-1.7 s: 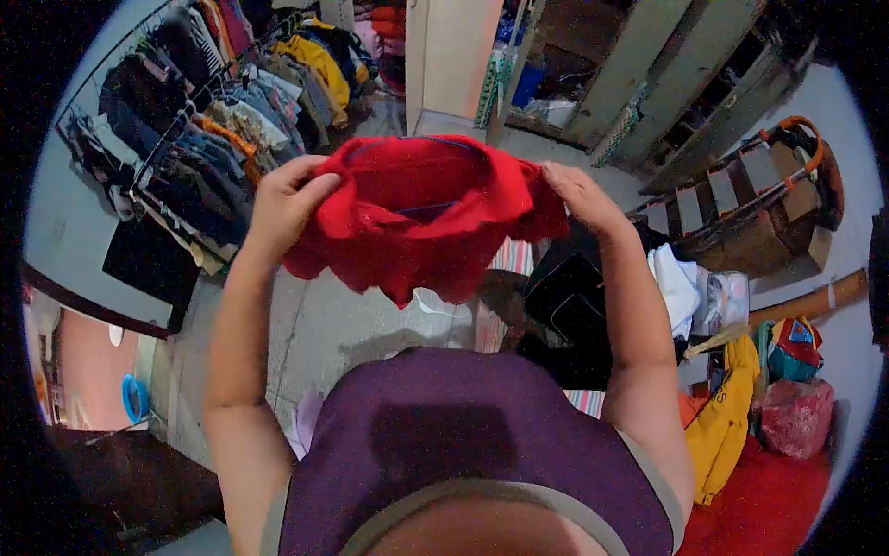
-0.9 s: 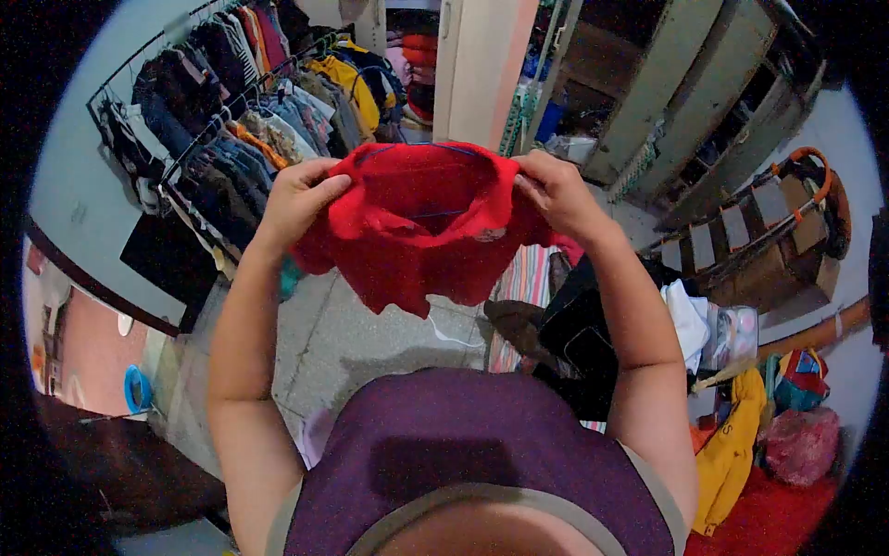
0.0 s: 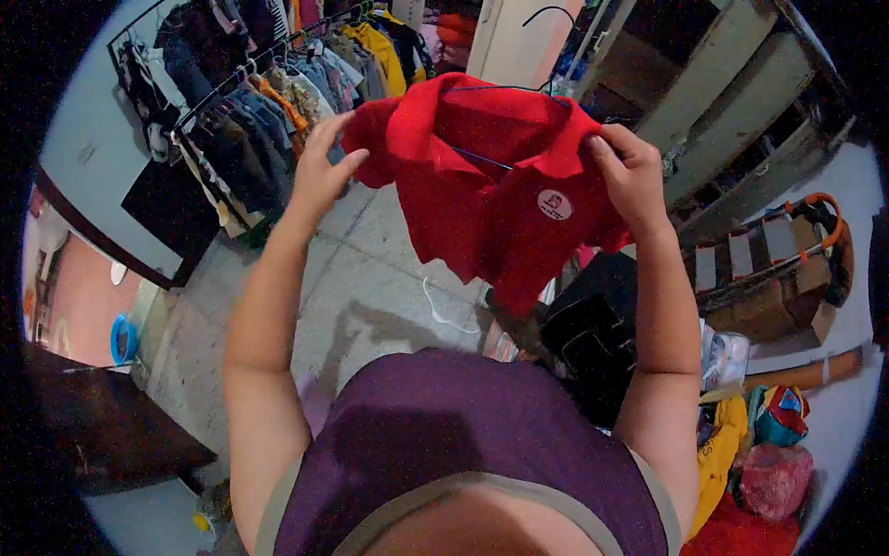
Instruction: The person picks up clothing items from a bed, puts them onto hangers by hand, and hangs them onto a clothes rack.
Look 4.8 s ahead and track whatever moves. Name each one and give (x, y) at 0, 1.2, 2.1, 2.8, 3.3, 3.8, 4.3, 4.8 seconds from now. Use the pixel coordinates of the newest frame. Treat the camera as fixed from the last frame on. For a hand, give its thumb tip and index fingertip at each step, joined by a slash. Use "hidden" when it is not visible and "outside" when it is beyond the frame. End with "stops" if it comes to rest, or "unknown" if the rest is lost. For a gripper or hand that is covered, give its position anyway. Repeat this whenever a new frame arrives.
red polo shirt: (493, 195) (495, 222) (468, 175) (450, 172) (488, 241) (513, 248) (513, 263) (511, 273)
blue wire hanger: (535, 86) (528, 112) (552, 125) (553, 187) (521, 230) (548, 226) (522, 235) (520, 232)
left hand: (361, 149)/(353, 116) (468, 203)/(476, 187) (471, 229)/(478, 215) (435, 206)/(439, 195) (467, 235)/(471, 223) (489, 261)/(499, 246) (487, 269)/(501, 252) (495, 278)/(496, 260)
right hand: (592, 141)/(590, 135) (580, 169)/(577, 172) (575, 200)/(564, 201) (543, 245)/(547, 207) (534, 311)/(514, 278) (578, 293)/(545, 254) (550, 310)/(544, 261) (550, 300)/(554, 239)

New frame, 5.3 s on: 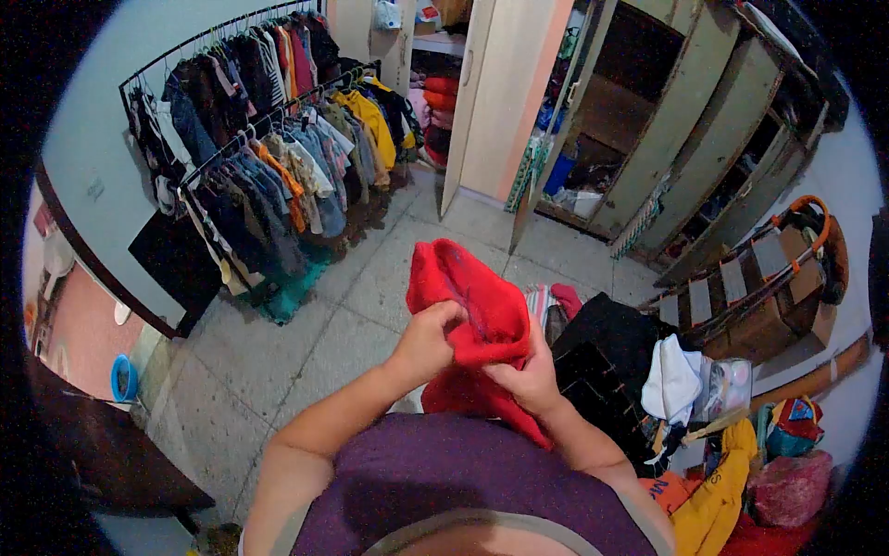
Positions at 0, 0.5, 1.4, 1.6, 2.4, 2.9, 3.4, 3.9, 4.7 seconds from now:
red polo shirt: (475, 327) (482, 340) (482, 336) (474, 339) (458, 335) (459, 338) (457, 340) (455, 352) (457, 358)
blue wire hanger: (471, 303) (475, 304) (494, 293) (485, 291) (460, 295) (459, 293) (456, 292) (453, 298) (454, 304)
right hand: (483, 368)/(506, 302) (488, 360)/(535, 289) (503, 350)/(527, 294) (502, 355)/(498, 318) (468, 360)/(479, 335) (476, 338)/(480, 326) (470, 339)/(475, 327) (468, 343)/(473, 332) (471, 348)/(477, 332)

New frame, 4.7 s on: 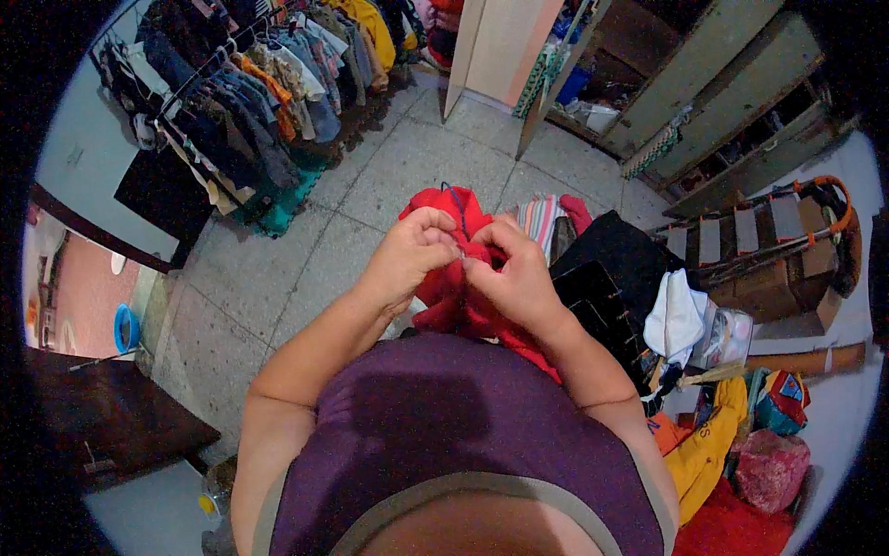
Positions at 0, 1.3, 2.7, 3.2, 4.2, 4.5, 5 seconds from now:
red polo shirt: (456, 275) (459, 247) (454, 259) (455, 255) (454, 254) (451, 258) (444, 257)
blue wire hanger: (454, 208) (453, 203) (440, 236) (444, 236) (444, 240) (442, 244) (446, 234)
left hand: (453, 253)/(454, 228) (454, 246)/(438, 185) (446, 268)/(458, 220) (446, 267)/(459, 218) (446, 274)/(461, 225) (440, 278)/(455, 229) (442, 272)/(456, 216)
right hand: (473, 264)/(481, 244) (462, 240)/(472, 242) (450, 280)/(467, 264) (455, 278)/(469, 260) (453, 285)/(466, 267) (451, 286)/(461, 264) (457, 279)/(455, 261)

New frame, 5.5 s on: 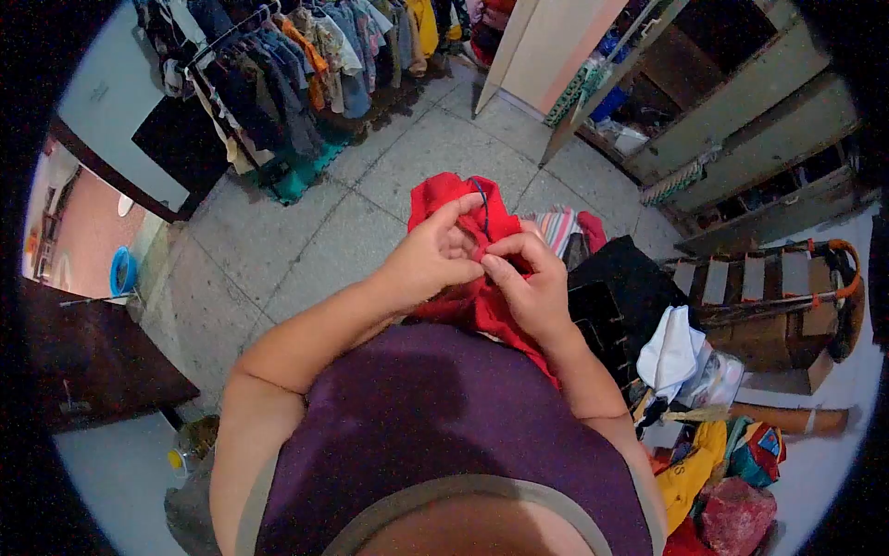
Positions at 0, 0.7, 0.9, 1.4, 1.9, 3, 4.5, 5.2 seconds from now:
red polo shirt: (475, 264) (476, 258) (474, 254) (466, 252) (460, 254) (473, 260) (481, 254) (455, 221)
blue wire hanger: (485, 222) (496, 218) (488, 211) (483, 214) (476, 219) (523, 223) (544, 175) (480, 156)
left hand: (477, 269)/(480, 200) (476, 253)/(478, 182) (475, 248)/(474, 187) (472, 251)/(475, 191) (470, 248)/(470, 200) (403, 184)/(406, 149) (430, 189)/(433, 162) (425, 173)/(427, 154)
right hand: (488, 262)/(494, 255) (498, 259)/(503, 247) (493, 256)/(498, 245) (485, 260)/(495, 234) (480, 264)/(491, 231) (526, 274)/(529, 226) (536, 180)/(556, 198) (523, 197)/(525, 190)

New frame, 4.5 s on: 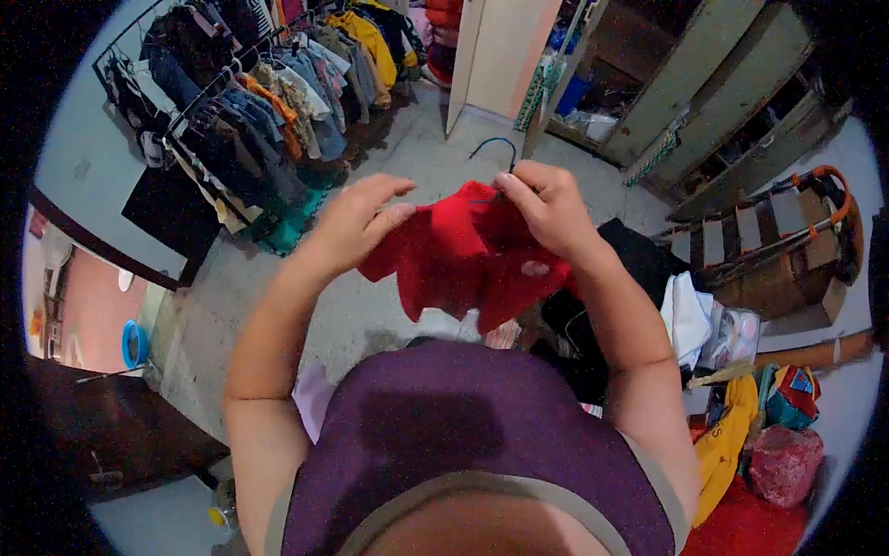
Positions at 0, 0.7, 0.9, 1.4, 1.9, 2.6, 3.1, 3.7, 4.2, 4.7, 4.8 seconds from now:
red polo shirt: (465, 257) (437, 232) (431, 235) (413, 206) (372, 174) (275, 162) (291, 107) (348, 88) (359, 58) (365, 69) (359, 74)
blue wire hanger: (506, 174) (446, 170) (437, 177) (383, 128) (317, 81) (269, 73) outside outside outside outside outside
left hand: (408, 209)/(406, 184) (400, 195)/(399, 178) (393, 199)/(392, 181) (337, 162)/(340, 148) (278, 121)/(283, 110) (234, 112)/(241, 95) (239, 212)/(240, 203) (282, 184)/(291, 177) (330, 183)/(341, 171) (320, 182)/(338, 172) (322, 193)/(339, 182)
right hand: (499, 180)/(522, 192) (493, 199)/(495, 192) (495, 203)/(500, 203) (528, 157)/(521, 160) (531, 131)/(531, 134) (274, 88)/(274, 49) outside outside outside outside outside

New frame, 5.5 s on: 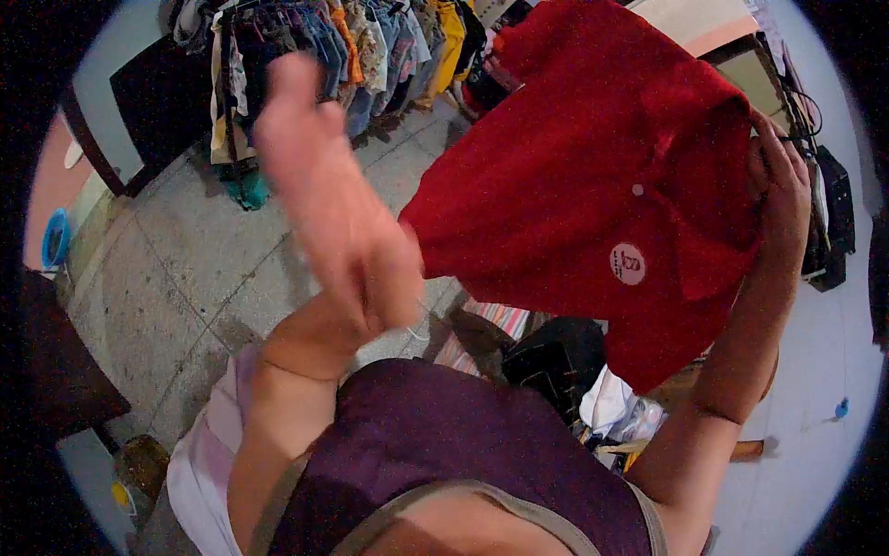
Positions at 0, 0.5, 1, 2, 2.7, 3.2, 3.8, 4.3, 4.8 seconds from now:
red polo shirt: (604, 188) (617, 183) (540, 172) (455, 104) (436, 76) (440, 61) (448, 64) (439, 73) (431, 67)
blue wire hanger: (761, 135) (737, 117) (677, 119) (479, 81) (469, 51) (471, 38) (470, 41) (461, 51) (448, 52)
left hand: (453, 205)/(410, 113) (347, 302)/(342, 289) (347, 226)/(344, 210) (439, 71)/(439, 64) (352, 8)/(355, 7) outside/(279, 1) (261, 33)/(256, 34) (286, 22)/(271, 21) (300, 19)/(279, 14)
right hand: (760, 127)/(748, 105) (737, 103)/(717, 94) (667, 112)/(648, 105) (532, 129)/(520, 128) (495, 90)/(491, 93) (498, 67)/(496, 70) (504, 71)/(502, 73) (504, 78)/(500, 79) (493, 74)/(487, 75)

